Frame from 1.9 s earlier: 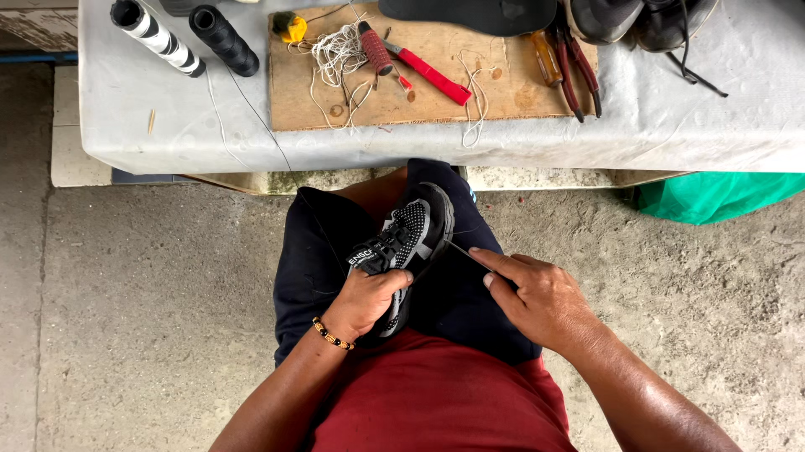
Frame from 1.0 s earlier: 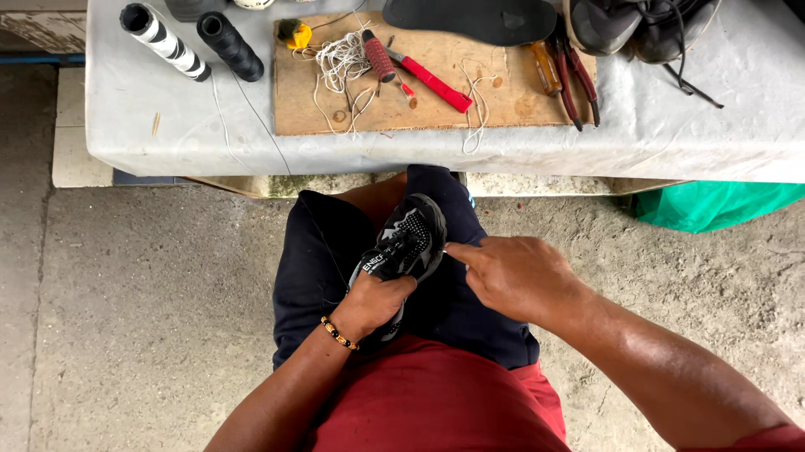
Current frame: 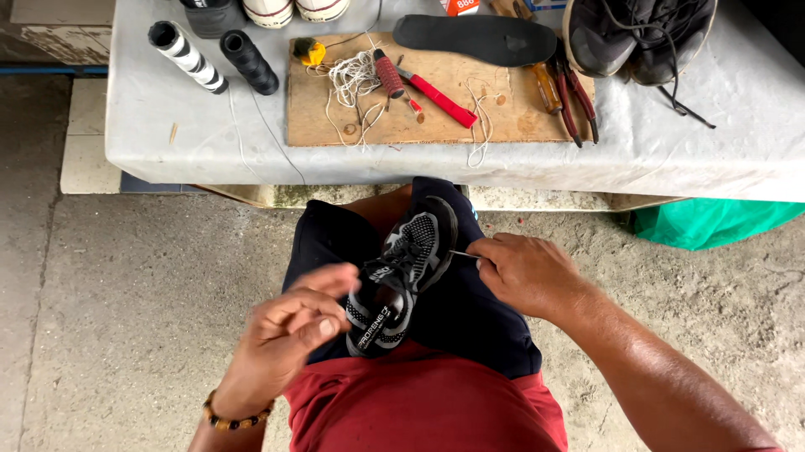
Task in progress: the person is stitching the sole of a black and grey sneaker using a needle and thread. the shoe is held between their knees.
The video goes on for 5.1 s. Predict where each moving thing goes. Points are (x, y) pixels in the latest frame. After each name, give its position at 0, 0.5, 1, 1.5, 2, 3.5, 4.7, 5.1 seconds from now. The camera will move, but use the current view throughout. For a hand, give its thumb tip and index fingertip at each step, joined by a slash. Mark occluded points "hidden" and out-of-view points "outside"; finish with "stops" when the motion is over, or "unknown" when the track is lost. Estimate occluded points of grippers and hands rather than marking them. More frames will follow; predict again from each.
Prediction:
wooden-handled stitching awl: (496, 262) (497, 255) (509, 249) (522, 264) (491, 269) (556, 275) (487, 256) (476, 255)
left hand: (336, 326)/(344, 322) (405, 280)/(410, 291) (399, 277)/(406, 282) (401, 299)/(394, 311) (325, 341)/(344, 352) (394, 320)/(389, 317) (394, 308)/(384, 312) (360, 313)/(333, 342)
right hand: (483, 263)/(472, 251) (455, 254)/(463, 255) (447, 259)/(492, 258) (514, 234)/(504, 259) (483, 267)/(468, 265) (561, 239)/(565, 250) (435, 263)/(471, 252) (433, 262)/(462, 259)

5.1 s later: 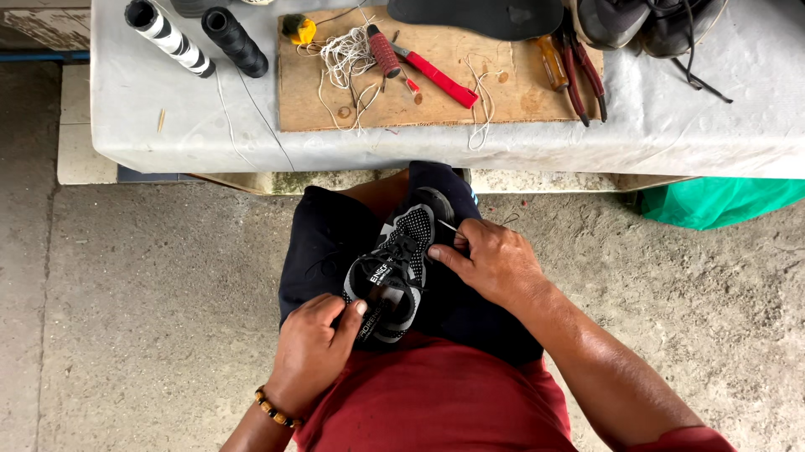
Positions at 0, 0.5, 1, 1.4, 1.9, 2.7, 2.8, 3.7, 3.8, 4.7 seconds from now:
black and grey sneaker: (399, 264) (407, 255) stops
wooden-handled stitching awl: (478, 244) (516, 236) (492, 265) (488, 268) (489, 259) (491, 251) (496, 252) (492, 253) (492, 251) (504, 249)
left hand: (359, 305)/(332, 335) (438, 281)/(429, 274) (407, 276)/(409, 263) (407, 279)/(409, 263) (409, 284)/(416, 274) (415, 286)/(411, 274) (403, 306)/(392, 294) (396, 295)/(389, 317) (397, 292)/(394, 302) (409, 262)/(411, 269)
right hand: (434, 252)/(464, 248) (507, 229)/(500, 215) (491, 273)/(473, 243) (486, 270)/(467, 246) (492, 266)/(467, 247) (473, 254)/(455, 243) (482, 258)/(459, 244) (459, 249)/(466, 254) (458, 250)/(467, 254) (447, 251)/(496, 259)

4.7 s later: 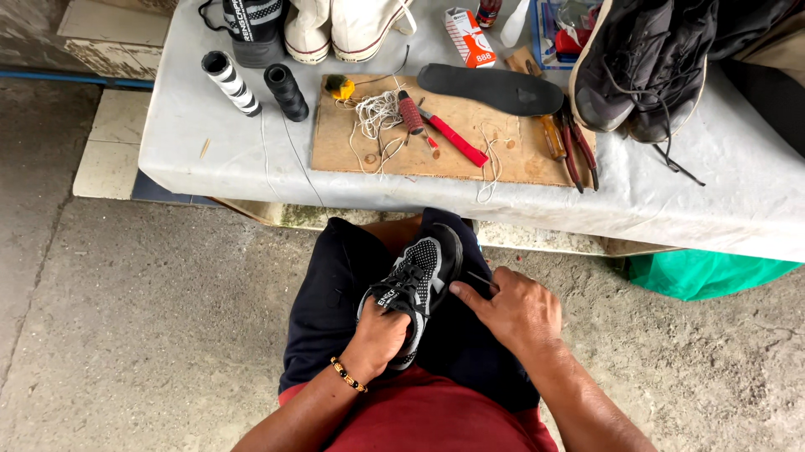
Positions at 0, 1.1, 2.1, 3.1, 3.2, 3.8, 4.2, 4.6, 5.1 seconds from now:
wooden-handled stitching awl: (508, 293) (505, 288) (543, 310) (593, 295) (601, 306) (635, 322) (500, 292) (527, 310) (490, 285)
black stitching thread: hidden hidden (509, 274) (533, 269) (534, 275) hidden hidden hidden hidden
left hand: (418, 297)/(420, 304) (352, 346)/(363, 346) (390, 328)/(396, 329) (403, 337)/(397, 324) (405, 336)/(396, 325) (408, 332)/(398, 319) (412, 335)/(407, 313) (413, 333)/(409, 306) (398, 330)/(389, 323)
right hand: (456, 289)/(500, 302) (499, 289)/(482, 275) (539, 283)/(520, 287) (607, 261)/(590, 269) (593, 264)/(599, 275) (600, 303)/(606, 306) (471, 280)/(468, 252) (534, 277)/(536, 302) (439, 288)/(475, 281)

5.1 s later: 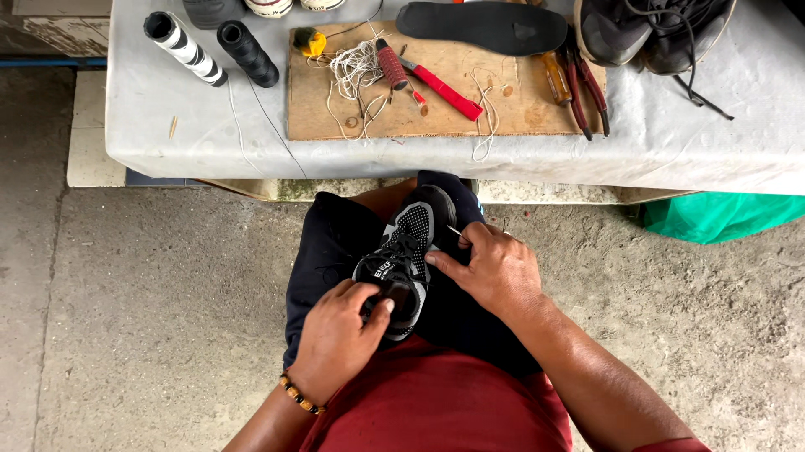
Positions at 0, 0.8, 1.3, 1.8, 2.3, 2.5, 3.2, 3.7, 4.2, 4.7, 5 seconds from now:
black and grey sneaker: (402, 260) (404, 258) (396, 261) (378, 272) (388, 281) (381, 274) (391, 266) (389, 265) (390, 268) (367, 265) (367, 265)
wooden-handled stitching awl: (484, 250) (516, 254) (519, 270) (484, 272) (446, 269) (449, 250) (447, 236) (441, 221) (435, 219) (452, 217) (452, 217)
left hand: (388, 304)/(379, 297) (432, 292)/(409, 309) (399, 285)/(410, 279) (402, 286)/(398, 275) (413, 270)/(415, 274) (402, 263)/(401, 263) (395, 263)/(401, 259) (405, 263)/(407, 258) (403, 268)/(404, 262) (339, 303)/(318, 282) (277, 309)/(287, 306)
right hand: (430, 258)/(469, 246) (500, 215)/(487, 220) (507, 251)/(494, 243) (474, 267)/(461, 253) (440, 267)/(424, 238) (450, 251)/(430, 228) (453, 235)/(433, 224) (433, 228)/(416, 223) (415, 224)/(409, 227) (438, 225)/(420, 221) (424, 227)/(429, 222)

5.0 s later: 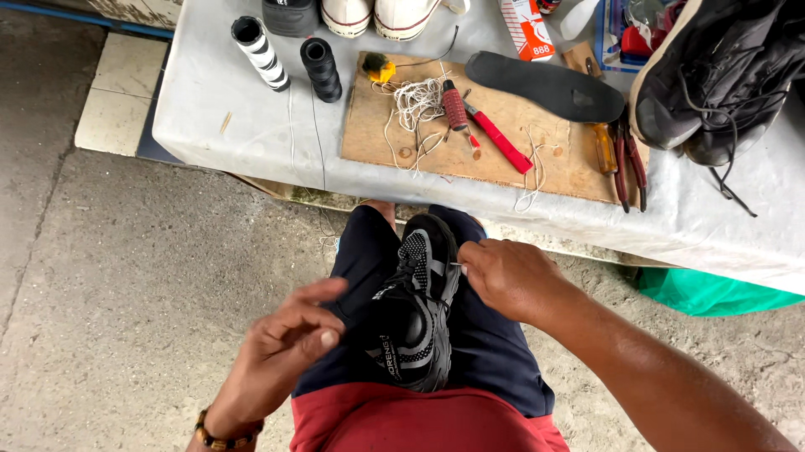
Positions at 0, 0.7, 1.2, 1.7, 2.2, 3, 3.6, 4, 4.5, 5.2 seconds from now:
wooden-handled stitching awl: (497, 266) (500, 252) (517, 264) (534, 268) (487, 275) (501, 267) (524, 286) (535, 289) (547, 275) (606, 263)
black stitching thread: hidden hidden hidden hidden hidden hidden hidden hidden (521, 234) (545, 247)
left hand: (333, 337)/(342, 335) (412, 321)/(421, 316) (421, 301)/(430, 306) (426, 312)/(420, 318) (357, 330)/(362, 347) (404, 330)/(415, 313) (415, 328)/(422, 310) (421, 328)/(431, 315) (421, 323)/(414, 330) (424, 324)/(418, 321)
right hand: (468, 270)/(472, 266) (460, 268)/(477, 270) (454, 265)/(493, 270) (525, 235)/(525, 256) (447, 279)/(471, 282) (485, 265)/(470, 261) (509, 262)/(495, 266) (522, 272)/(518, 272) (541, 237)/(550, 257) (604, 227)/(602, 239)

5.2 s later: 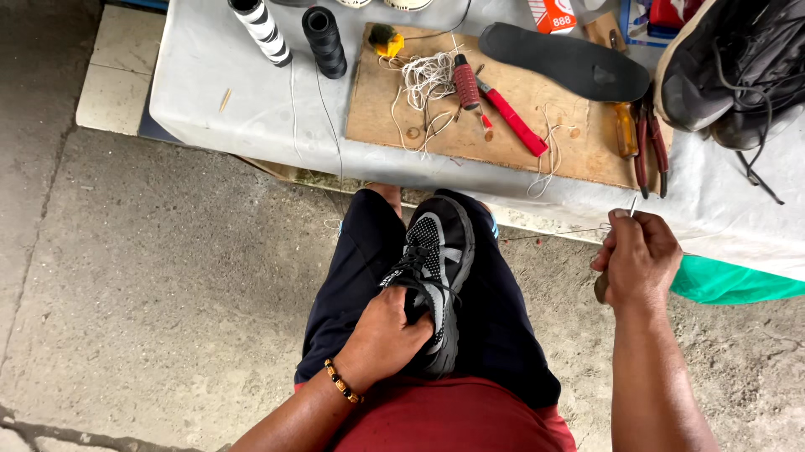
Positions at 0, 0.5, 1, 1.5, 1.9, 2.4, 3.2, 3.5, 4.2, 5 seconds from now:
black and grey sneaker: (430, 281) (423, 283) (424, 281) (417, 286) (423, 284) (424, 282) (422, 286) (422, 286) (417, 295) (424, 291)
wooden-handled stitching awl: (618, 251) (498, 259) (514, 248) (486, 248) (519, 252) (497, 269) (494, 258) (490, 256) (495, 258) (503, 254)
left hand: (427, 313)/(420, 309) (425, 316)/(421, 303) (421, 317)/(412, 315) (393, 311)/(365, 342) (442, 267)/(434, 302) (432, 297)/(435, 289) (436, 298)/(438, 287) (437, 294)/(439, 286) (389, 328)/(368, 304) (406, 303)/(420, 296)
right hand: (617, 213)/(613, 226) (472, 248)/(456, 223) (485, 237)/(482, 241) (439, 254)/(467, 253) (514, 244)/(503, 228) (500, 271)/(480, 247) (494, 257)/(466, 245) (479, 255)/(459, 246) (482, 260)/(464, 250) (460, 259)/(471, 254)

